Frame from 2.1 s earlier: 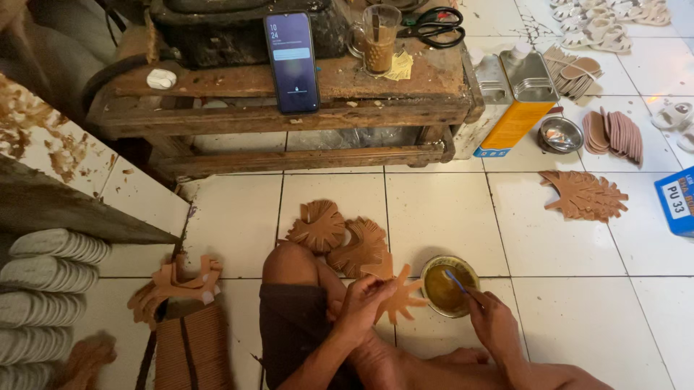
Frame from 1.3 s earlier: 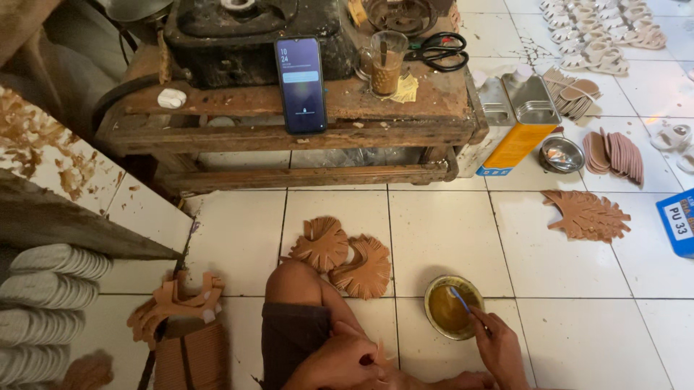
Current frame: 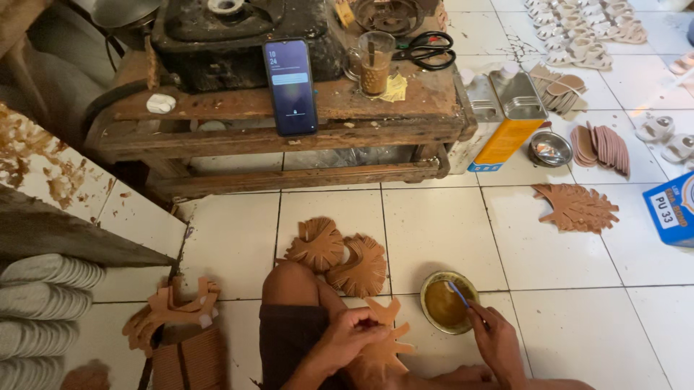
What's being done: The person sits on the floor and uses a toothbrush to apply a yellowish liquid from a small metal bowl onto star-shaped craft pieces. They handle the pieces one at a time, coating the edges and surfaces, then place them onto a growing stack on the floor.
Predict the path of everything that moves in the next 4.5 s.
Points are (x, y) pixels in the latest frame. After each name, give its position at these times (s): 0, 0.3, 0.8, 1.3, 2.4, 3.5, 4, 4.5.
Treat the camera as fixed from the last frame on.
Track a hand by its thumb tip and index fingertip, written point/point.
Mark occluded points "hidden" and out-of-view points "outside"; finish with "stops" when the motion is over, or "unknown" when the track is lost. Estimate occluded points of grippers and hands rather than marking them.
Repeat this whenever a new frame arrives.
blue toothbrush: (464, 300) (459, 299) (456, 297) (553, 334) (487, 334) (549, 340) (504, 358) (533, 334)
tan star-shaped leather piece: (382, 341) (373, 340) (368, 314) (371, 299) (429, 373) (430, 339) (438, 344) (429, 322)
left hand: (385, 332)/(387, 328) (373, 328)/(373, 324) (362, 306)/(365, 301) (364, 292)/(369, 288) (438, 351)/(452, 334) (436, 339)/(444, 321) (445, 344)/(456, 327) (435, 351)/(442, 340)
right hand: (471, 312)/(470, 301) (469, 312)/(467, 301) (463, 308)/(461, 300) (560, 344)/(557, 347) (505, 365)/(502, 347) (549, 361)/(548, 343) (513, 371)/(512, 353) (534, 358)/(529, 339)

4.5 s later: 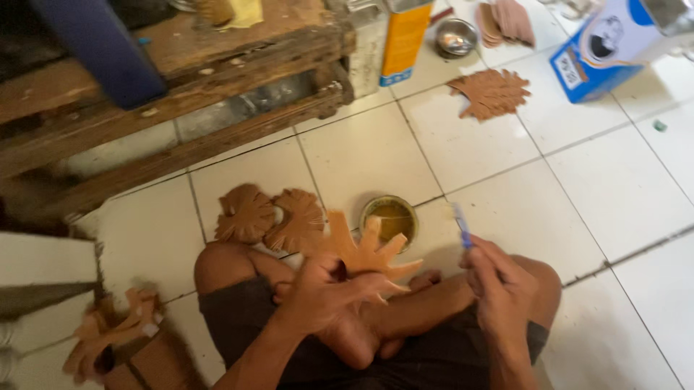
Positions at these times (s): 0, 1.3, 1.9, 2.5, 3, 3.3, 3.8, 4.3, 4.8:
blue toothbrush: (465, 233) (401, 228) (451, 260) (432, 259) (443, 254) (469, 224) (436, 258) (449, 232) (478, 241)
tan star-shaped leather piece: (364, 258) (343, 264) (358, 258) (347, 250) (346, 249) (336, 241) (342, 236) (343, 234) (322, 222)
left hand: (375, 282)/(380, 270) (361, 280)/(369, 272) (376, 279)/(382, 257) (371, 259)/(365, 230) (367, 255)/(363, 222) (356, 244)/(358, 222) (360, 233)/(353, 205) (361, 235)/(355, 207) (342, 227)/(350, 214)
right hand: (470, 254)/(463, 239) (403, 240)/(405, 236) (462, 273)/(462, 258) (445, 274)/(439, 258) (452, 273)/(446, 255) (471, 246)/(464, 230) (443, 270)/(437, 254) (441, 254)/(434, 240) (481, 248)/(475, 231)

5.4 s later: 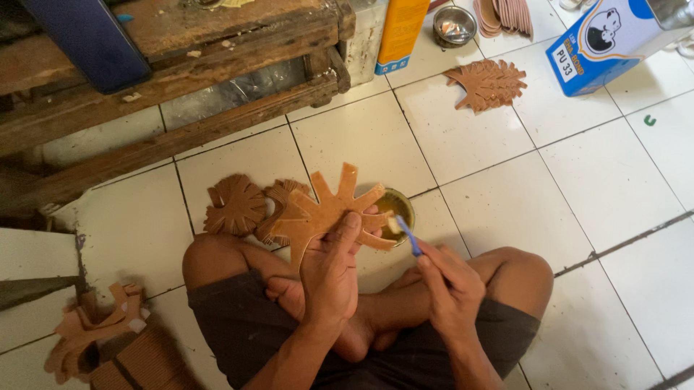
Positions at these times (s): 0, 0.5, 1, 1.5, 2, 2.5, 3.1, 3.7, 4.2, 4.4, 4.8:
blue toothbrush: (411, 239) (425, 210) (397, 217) (502, 224) (418, 231) (439, 241) (523, 203) (492, 215) (486, 225) stops
tan star-shaped leather piece: (330, 213) (325, 213) (323, 211) (290, 207) (341, 206) (339, 204) (391, 165) (444, 105) (449, 94) stops
left hand: (350, 219)/(359, 204) (344, 221)/(353, 207) (334, 225)/(336, 217) (319, 214)/(330, 208) (366, 212)/(375, 203) (363, 212)/(373, 204) (374, 183)/(379, 182) (429, 120)/(429, 123) (436, 105)/(437, 109) stops
right hand: (423, 254)/(420, 236) (436, 225)/(429, 214) (404, 223)/(401, 213) (509, 238)/(508, 224) (428, 249)/(426, 230) (444, 257)/(443, 240) (528, 205)/(520, 197) (499, 214)/(488, 208) (495, 224)/(481, 218) stops

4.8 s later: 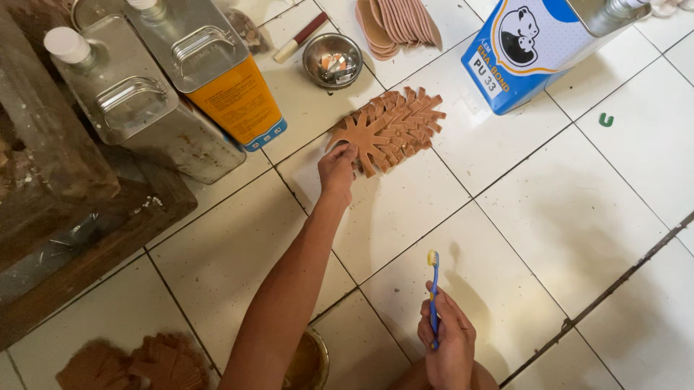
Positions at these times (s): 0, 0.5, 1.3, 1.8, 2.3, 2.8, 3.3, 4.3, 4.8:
blue toothbrush: (434, 298) (431, 298) (427, 299) (417, 280) (394, 274) (387, 282) (341, 322) outside outside
tan star-shaped leather piece: (98, 369) (98, 369) (98, 369) (98, 369) (98, 369) (98, 369) (123, 354) outside outside
left hand: (355, 144)/(359, 146) (355, 147)/(358, 153) (358, 149)/(360, 150) (234, 271)/(231, 253) (172, 361)/(168, 349) (92, 368)/(109, 352) (127, 346)/(120, 347) outside outside
right hand: (442, 297)/(427, 285) (439, 297)/(425, 286) (436, 297)/(420, 286) (425, 281)/(412, 271) (403, 283)/(395, 276) (397, 294)/(392, 287) (358, 335)/(352, 321) outside outside

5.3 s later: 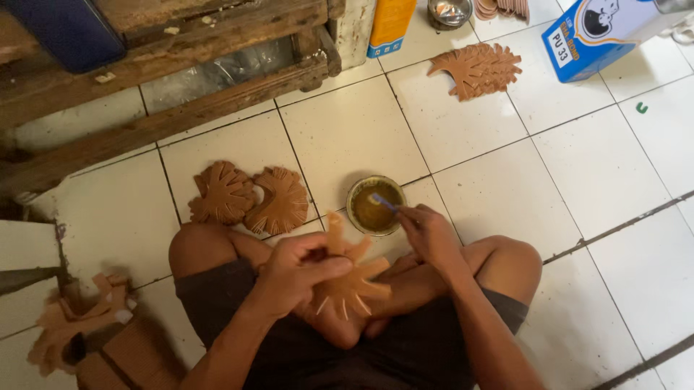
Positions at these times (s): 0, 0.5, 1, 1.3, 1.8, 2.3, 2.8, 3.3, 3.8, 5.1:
blue toothbrush: (391, 207) (475, 210) (415, 233) (423, 237) (448, 235) (417, 247) (464, 219) (421, 239) (423, 226) (414, 229)
tan star-shaped leather piece: (348, 277) (331, 256) (363, 263) (362, 264) (364, 262) (363, 260) (357, 249) (358, 250) (359, 253) (344, 228)
left hand: (340, 257)/(345, 243) (330, 249)/(334, 233) (366, 255)/(376, 233) (364, 255)/(376, 233) (365, 262)/(376, 242) (363, 254)/(379, 233) (357, 248)/(358, 225) (357, 245)/(358, 224) (358, 249)/(357, 229) (360, 238)/(364, 220)
right hand: (400, 214)/(398, 205) (482, 222)/(480, 210) (430, 255)/(425, 238) (436, 258)/(432, 242) (460, 252)/(455, 239) (432, 260)/(430, 244) (464, 237)/(456, 222) (434, 259)/(430, 243) (441, 246)/(437, 230) (427, 249)/(425, 231)

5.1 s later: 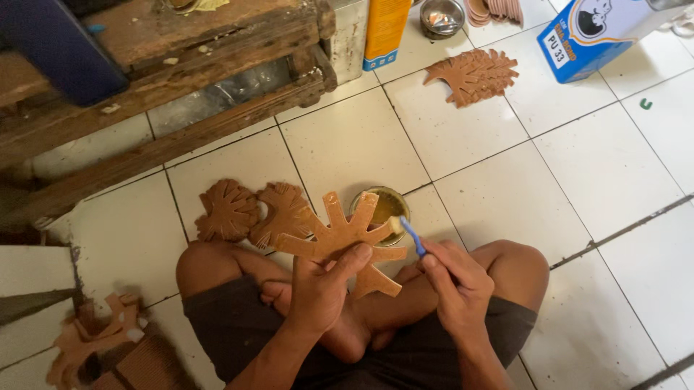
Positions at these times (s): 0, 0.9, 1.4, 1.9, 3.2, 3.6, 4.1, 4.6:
blue toothbrush: (415, 238) (436, 250) (417, 246) (438, 241) (404, 218) (435, 224) (420, 236) (433, 246)
tan star-shaped leather piece: (344, 241) (335, 231) (336, 230) (330, 230) (297, 230) (285, 224) (335, 210) (340, 210)
left hand: (361, 250)/(364, 231) (352, 240)/(349, 221) (352, 240)/(356, 218) (344, 238)/(346, 215) (315, 242)/(323, 229) (314, 236)/(309, 221) (372, 222)/(361, 191) (374, 225)/(372, 204)
right hand: (429, 258)/(426, 241) (452, 271)/(449, 256) (434, 265)/(430, 250) (446, 261)/(439, 245) (413, 225)/(410, 216) (449, 239)/(440, 223) (435, 256)/(434, 238) (445, 260)/(442, 244)

